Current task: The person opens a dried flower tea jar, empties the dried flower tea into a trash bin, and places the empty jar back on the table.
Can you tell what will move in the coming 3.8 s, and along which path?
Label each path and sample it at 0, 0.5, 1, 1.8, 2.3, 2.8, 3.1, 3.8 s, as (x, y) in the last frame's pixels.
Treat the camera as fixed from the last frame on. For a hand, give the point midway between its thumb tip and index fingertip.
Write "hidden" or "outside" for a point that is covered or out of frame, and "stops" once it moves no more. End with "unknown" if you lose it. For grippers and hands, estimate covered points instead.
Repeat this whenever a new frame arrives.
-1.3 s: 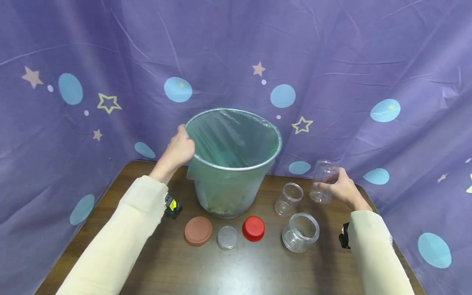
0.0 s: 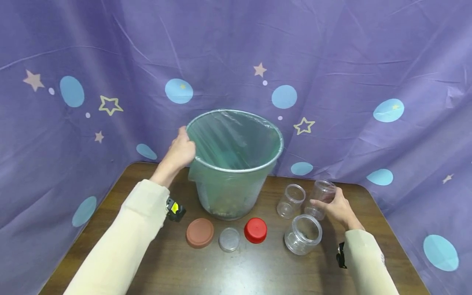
tall clear plastic jar: (320, 201) (317, 203) (315, 205) (313, 208) (317, 210) (321, 213) stops
right hand: (316, 196) (312, 202) (310, 205) (310, 207) (313, 210) stops

